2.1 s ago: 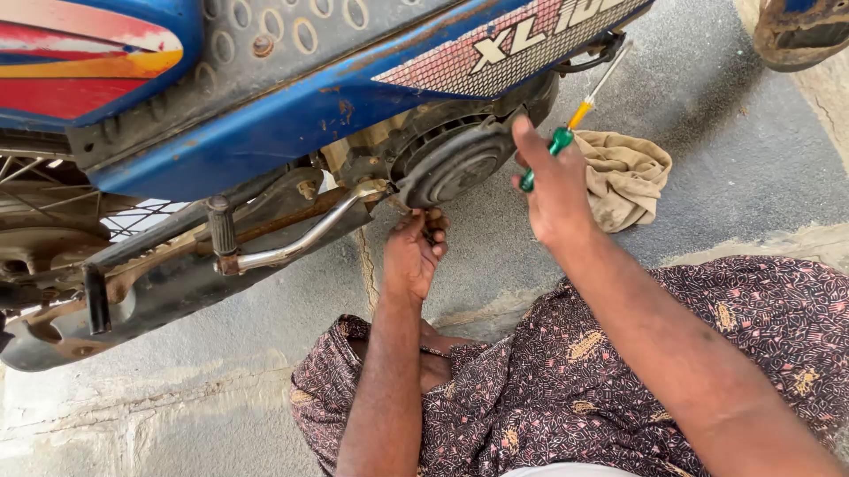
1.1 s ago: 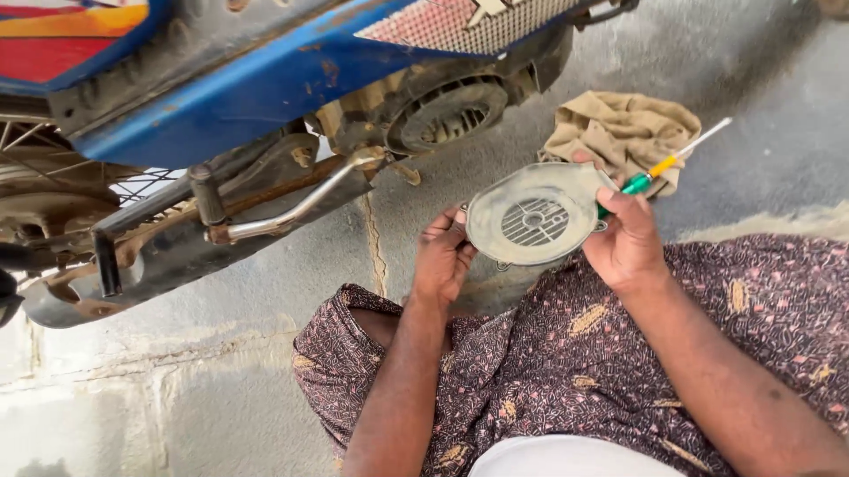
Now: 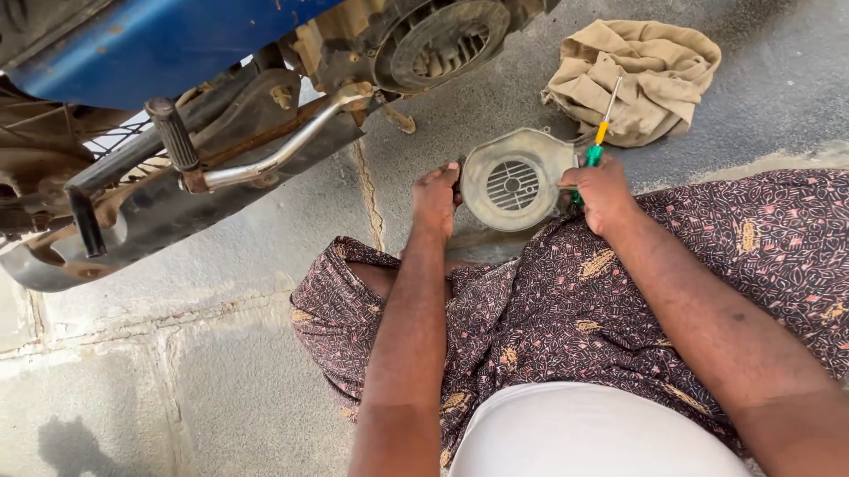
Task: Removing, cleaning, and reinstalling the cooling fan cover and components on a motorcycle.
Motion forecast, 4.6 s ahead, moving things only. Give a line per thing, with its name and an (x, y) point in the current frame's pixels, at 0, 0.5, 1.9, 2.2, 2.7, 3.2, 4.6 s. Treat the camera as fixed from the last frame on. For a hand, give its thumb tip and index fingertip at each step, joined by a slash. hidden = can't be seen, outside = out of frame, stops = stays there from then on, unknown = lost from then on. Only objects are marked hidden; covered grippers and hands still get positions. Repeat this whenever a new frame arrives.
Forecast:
green and yellow screwdriver: (601, 135) (577, 147) (615, 140) (625, 140) (644, 140) stops
beige cloth rag: (633, 81) (633, 81) (633, 81) (633, 81) (588, 56) (513, 52) (467, 157)
left hand: (454, 165)/(460, 166) (428, 170)/(444, 174) (464, 195)/(462, 182) (447, 199)/(441, 188) (476, 189)/(471, 176) (474, 208)/(470, 197) (546, 79)/(534, 12)
right hand: (562, 177)/(581, 164) (580, 175)/(599, 165) (648, 160)/(654, 113) (618, 144)/(646, 105) (595, 83)/(607, 104) (497, 103)/(486, 84) (561, 193)/(572, 187)

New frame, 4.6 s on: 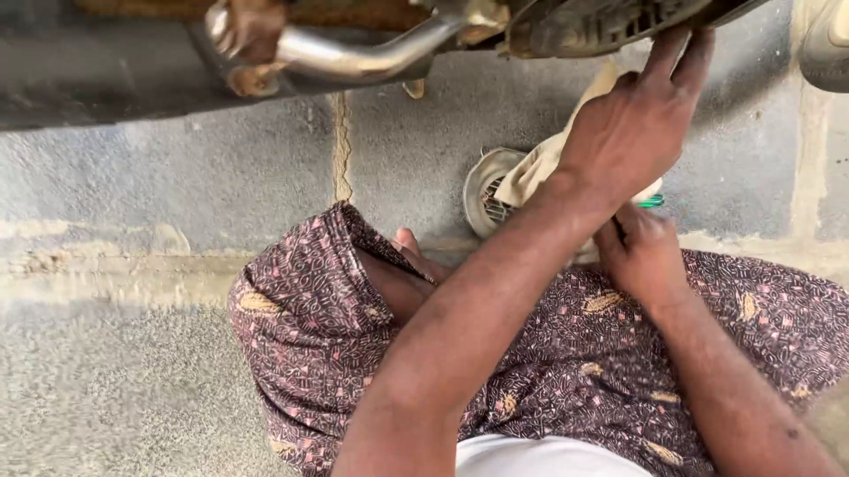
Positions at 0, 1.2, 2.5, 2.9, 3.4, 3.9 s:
beige cloth rag: (557, 159) (565, 150) (563, 150) (634, 161) (626, 157) (625, 157)
left hand: (665, 103)/(704, 26) (755, 50)/outside (720, 76)/(707, 17) (661, 89)/(655, 65) (693, 33)/(680, 50) (687, 27)/(680, 31)
right hand: (600, 223)/(611, 220) (582, 255)/(586, 244) (578, 251)/(584, 242) (586, 235)/(585, 224) (584, 239)/(582, 229) (585, 242)/(581, 233)

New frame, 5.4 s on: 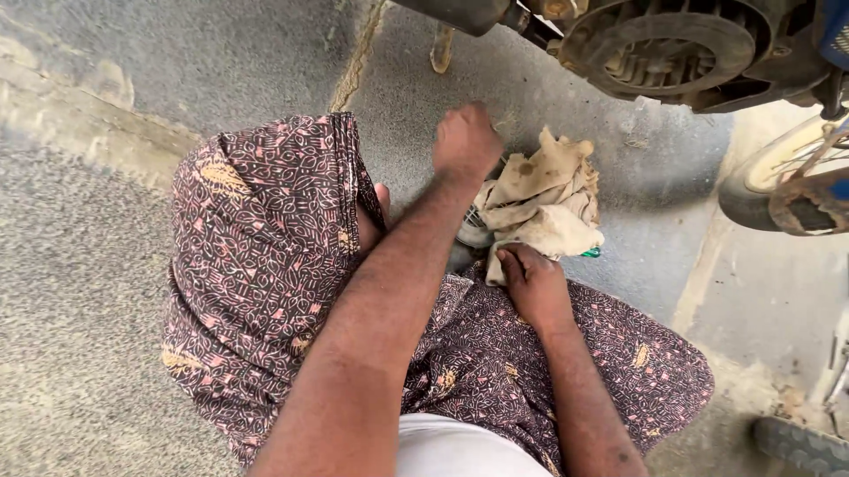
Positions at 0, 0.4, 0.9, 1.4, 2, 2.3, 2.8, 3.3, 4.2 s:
beige cloth rag: (544, 201) (540, 198) (534, 188) (538, 196) (536, 198) (523, 202) (512, 198) (539, 190) (527, 189)
left hand: (481, 124)/(481, 120) (477, 128)/(480, 115) (676, 143)/(675, 103) (742, 107)/(738, 117) (658, 133)/(660, 133) (593, 147)/(595, 144) (593, 162)/(580, 118) (744, 164)/(726, 82) (713, 159)/(697, 91)
right hand: (501, 254)/(504, 249) (498, 252)/(500, 248) (508, 274)/(510, 270) (502, 269)/(504, 269) (498, 267)/(500, 270) (509, 281)/(515, 276) (509, 275)/(516, 274) (514, 286)/(522, 284) (539, 347)/(544, 339)

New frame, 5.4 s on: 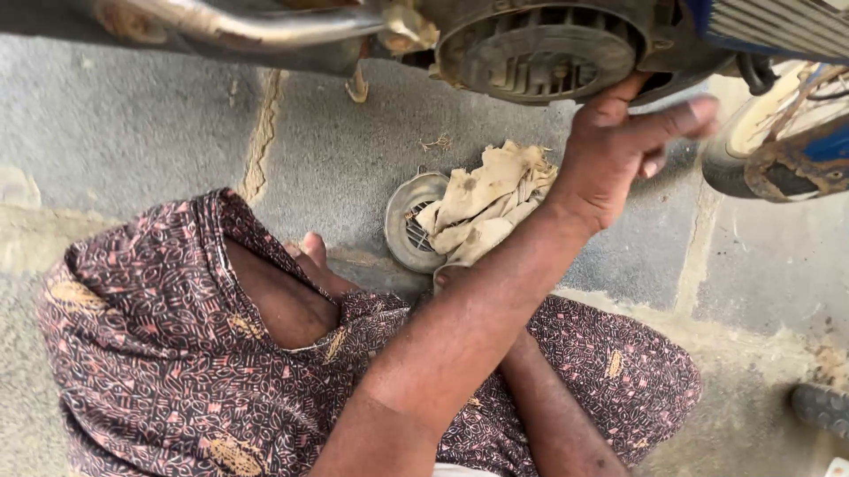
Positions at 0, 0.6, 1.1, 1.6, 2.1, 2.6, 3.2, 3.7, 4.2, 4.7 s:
beige cloth rag: (488, 203) (508, 205) (541, 237) (497, 203) (471, 198) (463, 187) (455, 201) (483, 233) (564, 263) (526, 256)
left hand: (706, 124)/(692, 91) (744, 171)/(723, 110) (704, 162)/(662, 102) (677, 134)/(649, 128) (597, 207)/(575, 125) (588, 111)/(590, 90) (550, 151)/(547, 147) (467, 176)/(458, 153) (536, 314)/(542, 294) (434, 255)/(431, 231)
right hand: (481, 303)/(487, 285) (468, 291)/(473, 268) (462, 299)/(471, 299) (448, 298)/(454, 281) (439, 298)/(444, 283) (485, 318)/(487, 306) (447, 294)/(449, 286) (424, 294)/(440, 275) (688, 279)/(656, 251) (585, 279)/(562, 277)

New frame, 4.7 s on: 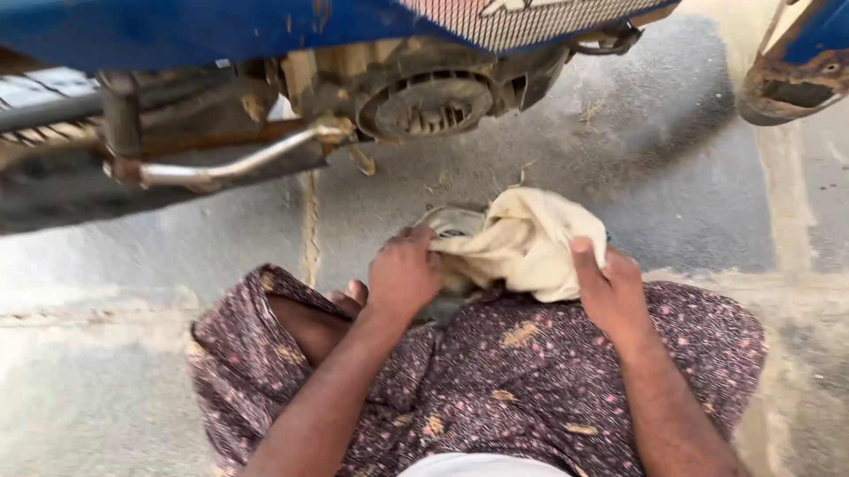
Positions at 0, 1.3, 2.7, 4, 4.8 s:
beige cloth rag: (524, 245) (468, 163) (491, 164) (430, 163) (469, 191)
left hand: (443, 268)/(438, 251) (449, 260)/(462, 248) (462, 241)/(463, 228) (486, 300)/(489, 273) (445, 229)/(433, 211)
right hand: (581, 248)/(573, 253) (493, 145)/(509, 145) (486, 170)/(495, 155) (368, 185)/(390, 134) (497, 216)/(491, 206)

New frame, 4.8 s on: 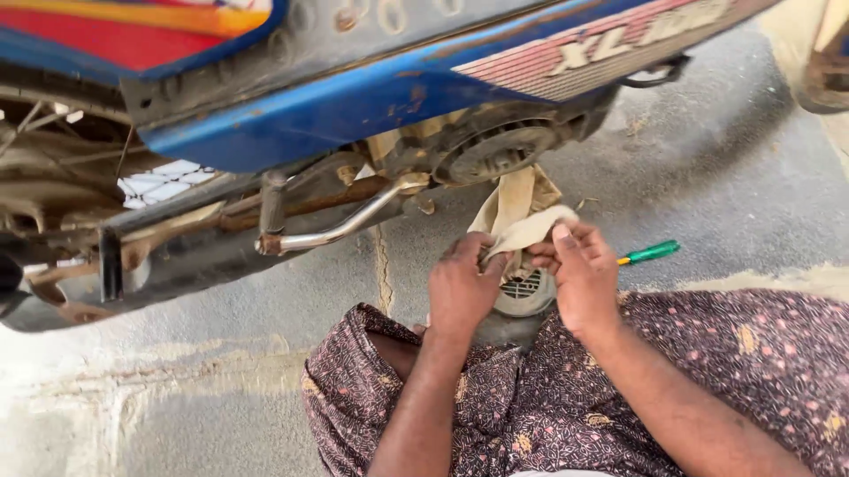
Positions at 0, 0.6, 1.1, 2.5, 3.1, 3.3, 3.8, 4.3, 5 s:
beige cloth rag: (523, 215) (539, 204) (546, 187) (472, 193) (532, 232) (536, 233) (538, 221) (570, 214) (666, 163)
left hand: (504, 253)/(490, 237) (530, 255)/(535, 237) (517, 260)/(505, 238) (433, 260)/(429, 258) (483, 193)/(465, 163) (532, 160)/(487, 117) (547, 140)/(472, 124) (512, 148)/(443, 120) (481, 153)/(477, 146)
right hand: (554, 236)/(546, 226) (525, 248)/(523, 220) (511, 224)/(518, 226) (428, 211)/(428, 203) (581, 234)/(577, 221) (572, 240)/(563, 234) (559, 233)/(555, 244) (575, 220)/(568, 212) (550, 151)/(568, 159)

